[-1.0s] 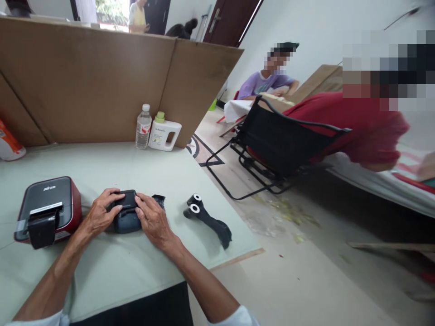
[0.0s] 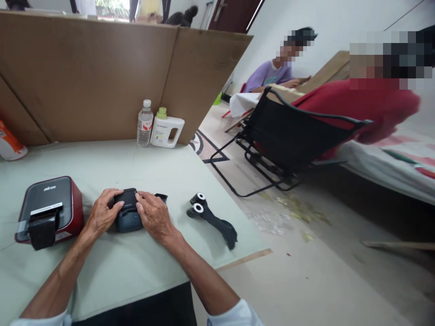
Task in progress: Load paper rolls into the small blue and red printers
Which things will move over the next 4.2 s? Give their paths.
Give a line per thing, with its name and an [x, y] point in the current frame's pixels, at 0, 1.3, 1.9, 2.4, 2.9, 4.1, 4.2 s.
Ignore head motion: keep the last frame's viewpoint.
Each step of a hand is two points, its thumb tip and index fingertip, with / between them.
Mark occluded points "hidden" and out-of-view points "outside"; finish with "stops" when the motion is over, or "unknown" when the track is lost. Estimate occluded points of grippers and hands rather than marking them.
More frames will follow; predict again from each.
small blue printer: [128, 211] [125, 204] [143, 176] [157, 174] [152, 177] stops
small black paper roll: [161, 198] [158, 204] [154, 204] [152, 209] [152, 209] [159, 209] [159, 209]
left hand: [122, 201]/[124, 193] [123, 221]/[129, 189] [147, 194]/[146, 162] [159, 189]/[161, 161] [154, 180]/[160, 161] [83, 268]/[88, 258] [83, 268]/[88, 256]
right hand: [138, 203]/[132, 195] [155, 201]/[153, 196] [143, 214]/[149, 206] [140, 217]/[145, 207] [142, 220]/[145, 205] [154, 215]/[154, 206] [153, 214]/[154, 205]

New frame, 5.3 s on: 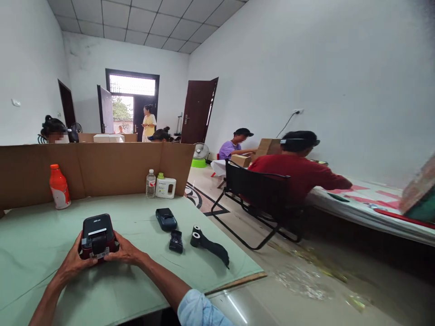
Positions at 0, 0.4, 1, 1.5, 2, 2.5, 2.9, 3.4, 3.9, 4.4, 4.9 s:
red and black printer: [99, 237] [112, 239] [133, 244] [138, 241] stops
left hand: [98, 256]/[92, 227] [114, 257]/[102, 229] unknown
right hand: [103, 262]/[103, 233] [117, 261]/[119, 234] [137, 262]/[138, 234] [142, 257]/[148, 228] [146, 255]/[140, 230] [146, 254]/[142, 231] [146, 254]/[142, 229] [147, 252]/[143, 223] [145, 250]/[144, 217] [147, 251]/[142, 222] [147, 252]/[141, 227]

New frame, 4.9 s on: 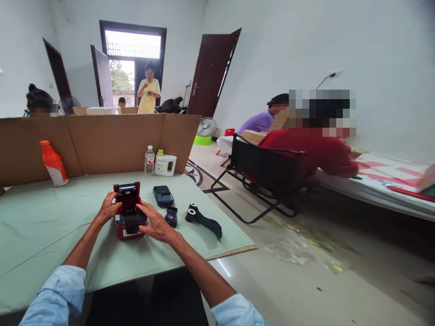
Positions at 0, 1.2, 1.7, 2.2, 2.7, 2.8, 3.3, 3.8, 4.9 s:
red and black printer: [130, 216] [173, 195] stops
paper roll with black strip: [131, 222] [123, 201] [132, 187] [189, 172] [195, 194] [195, 196] [191, 194] [190, 207] [190, 207]
paper roll with black strip: [190, 215] [190, 215] [190, 215] [190, 215] [190, 215] [190, 215] [190, 215] [190, 204] [168, 242]
left hand: [120, 203]/[123, 196] [123, 206]/[124, 200] [135, 199]/[134, 196] [183, 175]/[182, 177] [195, 191]/[193, 193] [196, 192]/[193, 195] [193, 196]/[199, 195] [195, 209]/[195, 208] [168, 249]/[170, 240]
right hand: [140, 227]/[135, 205] [130, 195]/[123, 193] [138, 172]/[136, 178] [220, 175]/[217, 174] [228, 209]/[227, 214] [228, 214]/[227, 219] [232, 230]/[226, 228] [232, 238]/[231, 218] [174, 243]/[166, 238]

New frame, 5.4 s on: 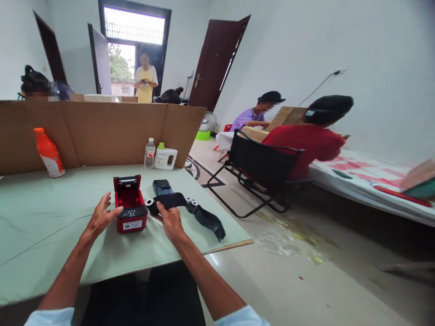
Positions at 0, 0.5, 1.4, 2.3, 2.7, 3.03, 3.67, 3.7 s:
paper roll with black strip: [154, 206] [146, 205] [128, 208] [126, 209] [124, 215] [124, 214] [128, 208] [128, 208]
left hand: [122, 206]/[111, 193] [129, 218]/[119, 197] [124, 208]/[126, 212] [121, 205]/[125, 204] [117, 190]/[118, 177] [116, 203]/[120, 192] [122, 226]/[119, 204] [122, 226]/[119, 203]
right hand: [157, 202]/[154, 204] [152, 199]/[150, 200] [136, 205]/[130, 207] [137, 205]/[128, 207] [139, 213]/[128, 211] [139, 220]/[129, 214] [138, 227]/[140, 198] [138, 227]/[140, 199]

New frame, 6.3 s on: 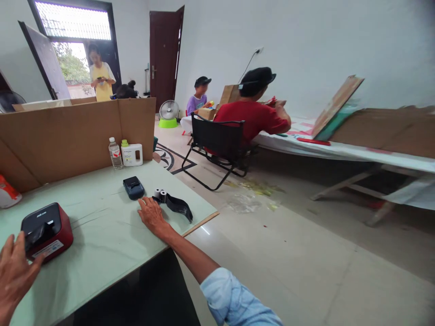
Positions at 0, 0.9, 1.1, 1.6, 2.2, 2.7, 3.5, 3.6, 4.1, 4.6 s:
small blue printer: [133, 187] [132, 189] [127, 191] [111, 218] stops
left hand: [42, 244]/[26, 226] [136, 199]/[131, 192] [128, 203]/[124, 196] [110, 232]/[105, 220] [107, 229]/[103, 212] [107, 227]/[103, 210] [100, 223]/[105, 217] [99, 222]/[105, 217] [98, 218]/[101, 219] [98, 219]/[100, 218]
right hand: [140, 210]/[138, 202] [137, 191]/[137, 188] [131, 196]/[132, 189] [115, 229]/[117, 212] [115, 229]/[115, 209] [114, 231]/[115, 208] [113, 234]/[115, 205] stops

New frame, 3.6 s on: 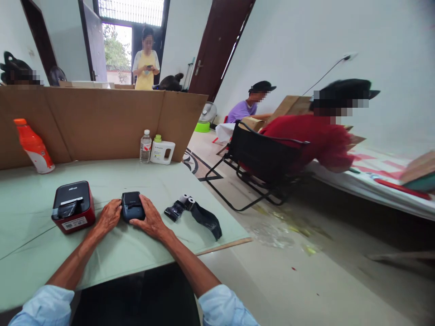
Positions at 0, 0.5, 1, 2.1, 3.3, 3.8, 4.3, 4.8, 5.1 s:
left hand: [120, 207]/[125, 203] [119, 202]/[121, 203] [118, 203]/[121, 203] [120, 206]/[123, 205] [127, 204]/[124, 205] [126, 204]/[124, 204] [128, 204]/[125, 205] [131, 202]/[134, 192] [130, 204]/[134, 193]

